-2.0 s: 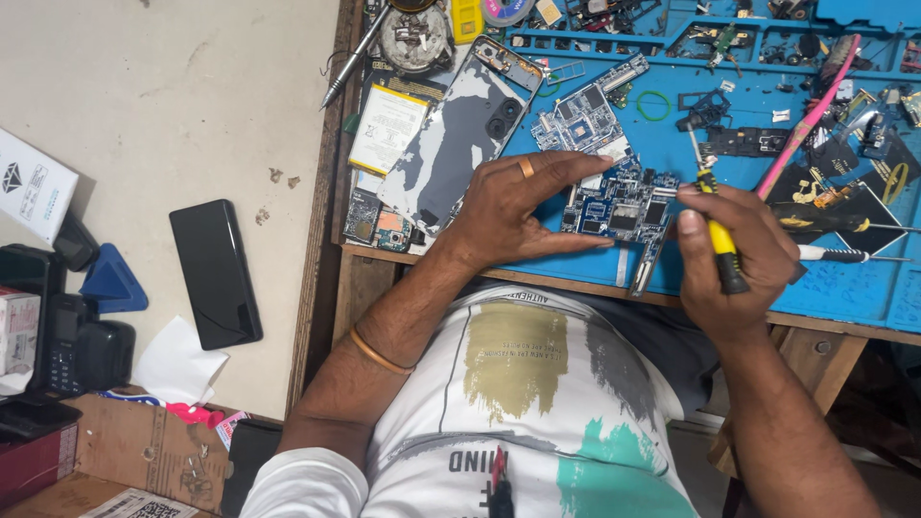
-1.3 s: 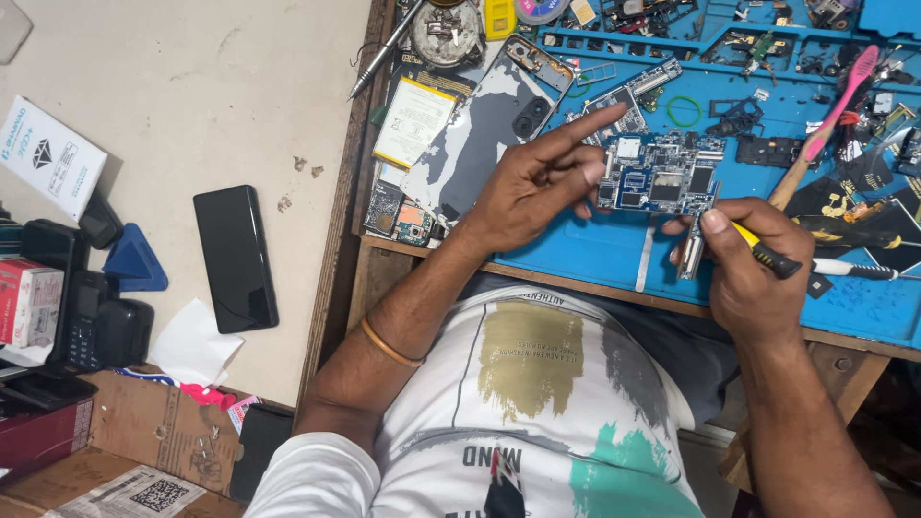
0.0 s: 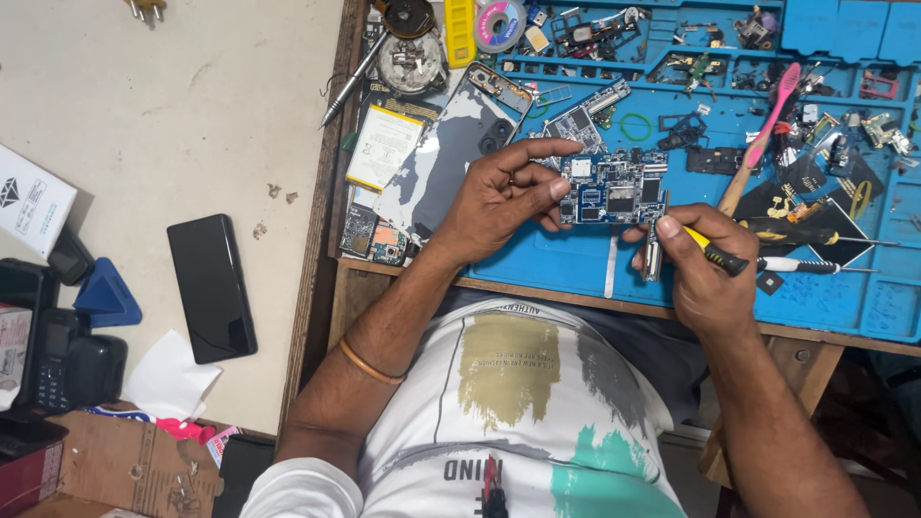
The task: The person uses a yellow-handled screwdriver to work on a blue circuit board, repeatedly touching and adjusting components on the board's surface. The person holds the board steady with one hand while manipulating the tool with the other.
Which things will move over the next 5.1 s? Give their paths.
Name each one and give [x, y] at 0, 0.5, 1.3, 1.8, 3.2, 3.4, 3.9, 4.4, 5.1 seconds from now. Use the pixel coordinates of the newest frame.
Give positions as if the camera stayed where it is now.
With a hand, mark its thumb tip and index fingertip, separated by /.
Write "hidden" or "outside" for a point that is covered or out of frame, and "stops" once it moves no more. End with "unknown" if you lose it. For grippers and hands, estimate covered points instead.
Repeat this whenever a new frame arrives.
blue circuit board: [614, 190] [607, 195] [578, 172] [560, 156] [572, 169] [572, 168] [573, 159] stops
yellow-handled screwdriver: [695, 237] [692, 240] [697, 237] [700, 238] [702, 258] [701, 260] [698, 252] [706, 246] [702, 255]
left hand: [561, 191]/[576, 148] [593, 255]/[596, 146] [580, 219]/[559, 132] [564, 191]/[532, 114] [565, 202]/[559, 128] [564, 201]/[558, 125] stops
right hand: [668, 222]/[651, 227] [662, 223]/[645, 228] [688, 203]/[656, 198] [689, 233]/[696, 194] [674, 234]/[668, 225] [676, 240]/[667, 232] [679, 236]/[665, 225] [683, 231]/[665, 217] [684, 242]/[668, 230]

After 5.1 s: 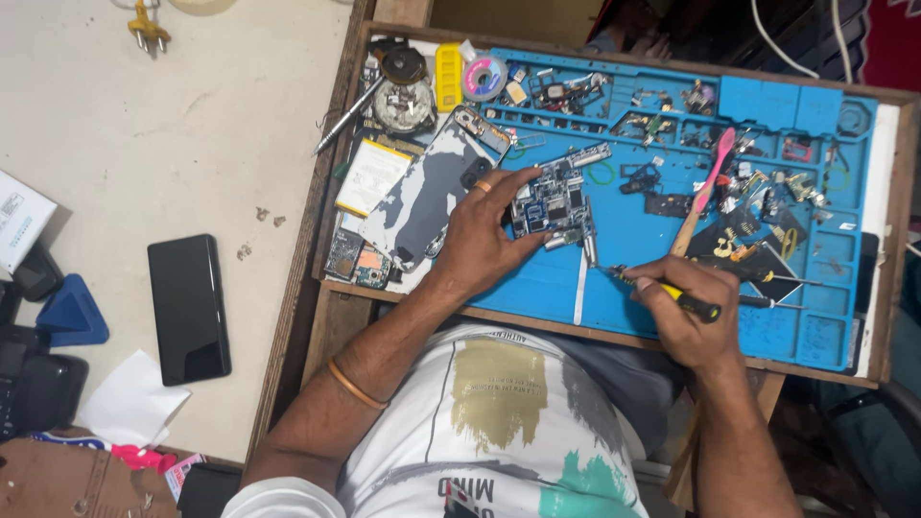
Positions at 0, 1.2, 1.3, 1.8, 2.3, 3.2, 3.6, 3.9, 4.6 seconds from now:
blue circuit board: [551, 203] [568, 227] [568, 227] [568, 227] [567, 227] [562, 214] stops
yellow-handled screwdriver: [662, 289] [660, 266] [676, 259] [677, 262] [640, 282] [627, 290] [635, 281] [639, 282] [626, 286]
left hand: [544, 237]/[540, 167] [559, 266]/[563, 194] [558, 265]/[563, 194] [558, 265]/[562, 193] [558, 264]/[558, 190] [566, 252]/[545, 181] [562, 251]/[548, 180] [562, 253]/[550, 183] [564, 255]/[548, 188]
right hand: [647, 278]/[633, 267] [638, 243]/[635, 221] [652, 240]/[647, 219] [654, 243]/[651, 228] [623, 268]/[619, 252] [595, 271]/[593, 246] [612, 270]/[611, 250] stops

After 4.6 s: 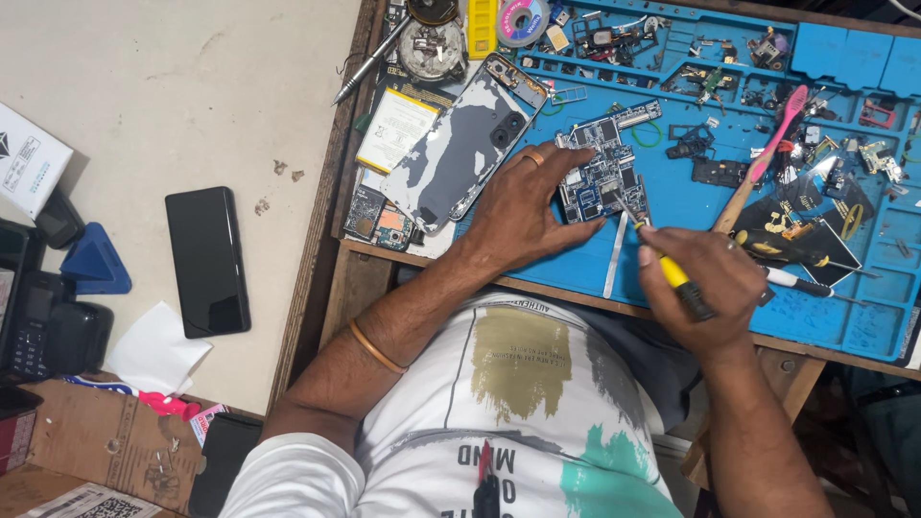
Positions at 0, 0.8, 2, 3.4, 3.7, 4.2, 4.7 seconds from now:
blue circuit board: [600, 189] [598, 194] [604, 192] [624, 203] [619, 202] [610, 195] [605, 202]
yellow-handled screwdriver: [666, 265] [617, 275] [690, 270] [686, 279] [704, 275] [675, 271] [660, 278]
left hand: [600, 227]/[588, 152] [598, 230]/[585, 157] [593, 233]/[599, 156] [600, 238]/[621, 169] [599, 240]/[617, 168] [604, 235]/[594, 157] [603, 240]/[596, 166]
right hand: [648, 246]/[651, 231] [606, 257]/[608, 243] [666, 248]/[669, 236] [664, 258]/[667, 243] [675, 253]/[677, 243] [654, 251]/[655, 237] [637, 259]/[640, 248]

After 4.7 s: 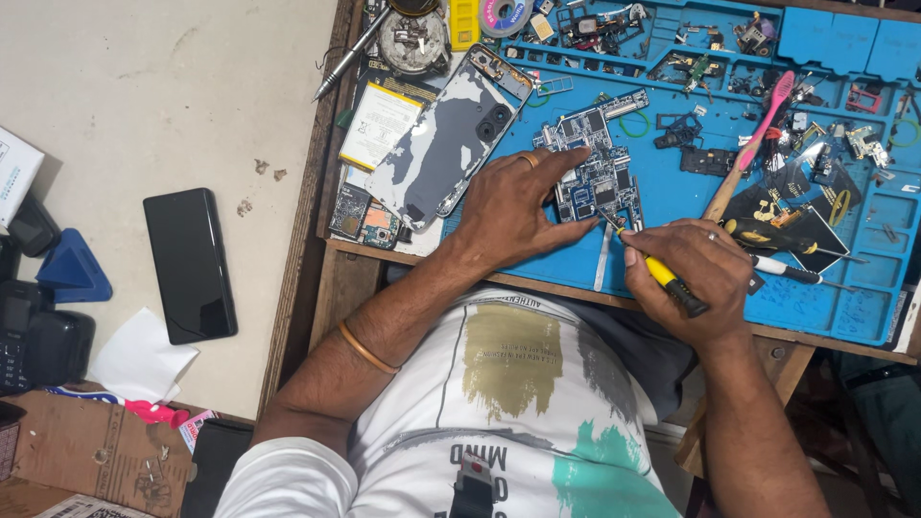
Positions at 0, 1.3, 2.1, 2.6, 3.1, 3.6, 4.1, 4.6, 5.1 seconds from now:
yellow-handled screwdriver: [653, 266] [625, 280] [616, 279] [626, 288] [618, 285] [622, 292] [695, 253] stops
right hand: [630, 248]/[632, 236] [610, 261]/[613, 251] [605, 262]/[608, 253] [609, 263]/[616, 262] [604, 260]/[608, 250] [610, 271]/[612, 265] [669, 242]/[670, 226] [669, 239]/[670, 228] [663, 236]/[664, 229]

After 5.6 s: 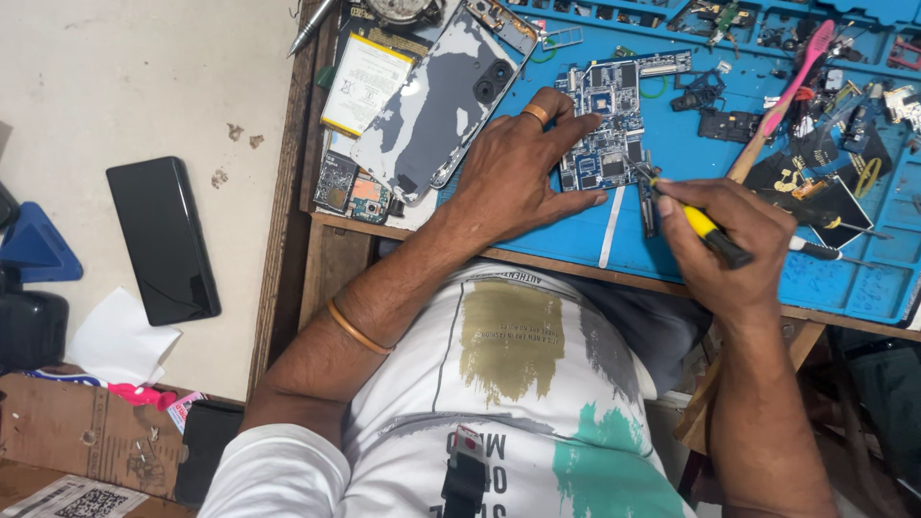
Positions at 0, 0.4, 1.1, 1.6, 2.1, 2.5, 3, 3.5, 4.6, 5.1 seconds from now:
blue circuit board: [603, 158] [603, 159] [608, 114] [621, 125] [600, 174] [591, 110] [596, 108] [603, 125] [602, 119] [604, 126]
yellow-handled screwdriver: [692, 216] [690, 227] [762, 203] [725, 181] [717, 195] [745, 188] [700, 239] [661, 208] [666, 170] [669, 164]
left hand: [600, 203]/[593, 121] [599, 205]/[593, 121] [613, 163]/[576, 78] [610, 182]/[593, 91] [598, 179]/[612, 165] [586, 113]/[585, 45] [585, 110]/[583, 51] [597, 129]/[600, 78] [616, 138]/[636, 64] [614, 142]/[616, 83]
right hand: [664, 199]/[669, 192] [657, 203]/[663, 197] [731, 177]/[742, 149] [677, 162]/[699, 119] [673, 172]/[692, 129] [707, 164]/[733, 112] [671, 212]/[679, 190] [639, 194]/[646, 168] [623, 158]/[634, 122] [629, 156]/[631, 128]

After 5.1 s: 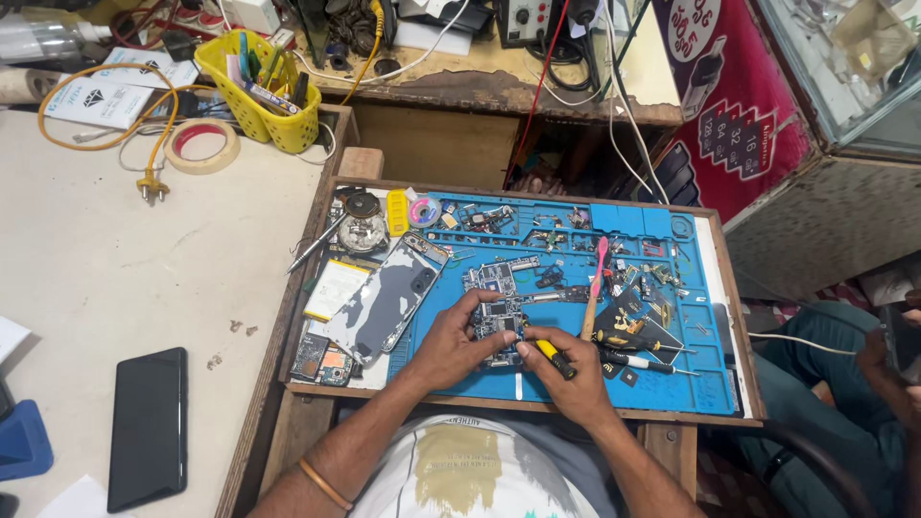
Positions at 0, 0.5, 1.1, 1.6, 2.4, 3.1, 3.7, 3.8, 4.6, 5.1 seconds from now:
blue circuit board: [499, 328] [493, 313] [492, 316] [489, 305] [492, 309] [493, 313] [500, 315] [502, 316] stops
yellow-handled screwdriver: [544, 347] [541, 350] [565, 342] [539, 368] [534, 364] [526, 378] [528, 371] [531, 370] [565, 358] [581, 351]
left hand: [508, 338]/[502, 303] [496, 314]/[489, 291] [493, 319]/[499, 316] [479, 296]/[490, 292] [485, 302]/[494, 296] [486, 304]/[493, 297] [492, 306]/[503, 305] [492, 307]/[503, 306] [514, 334]/[518, 324] [512, 333]/[515, 326]
right hand: [517, 343]/[516, 328] [509, 353]/[513, 325] [545, 333]/[533, 316] [518, 355]/[519, 330] [514, 353]/[512, 331] [511, 363]/[508, 341] [509, 363]/[505, 344] [513, 361]/[509, 343] [545, 346]/[543, 335] [559, 337]/[557, 333]

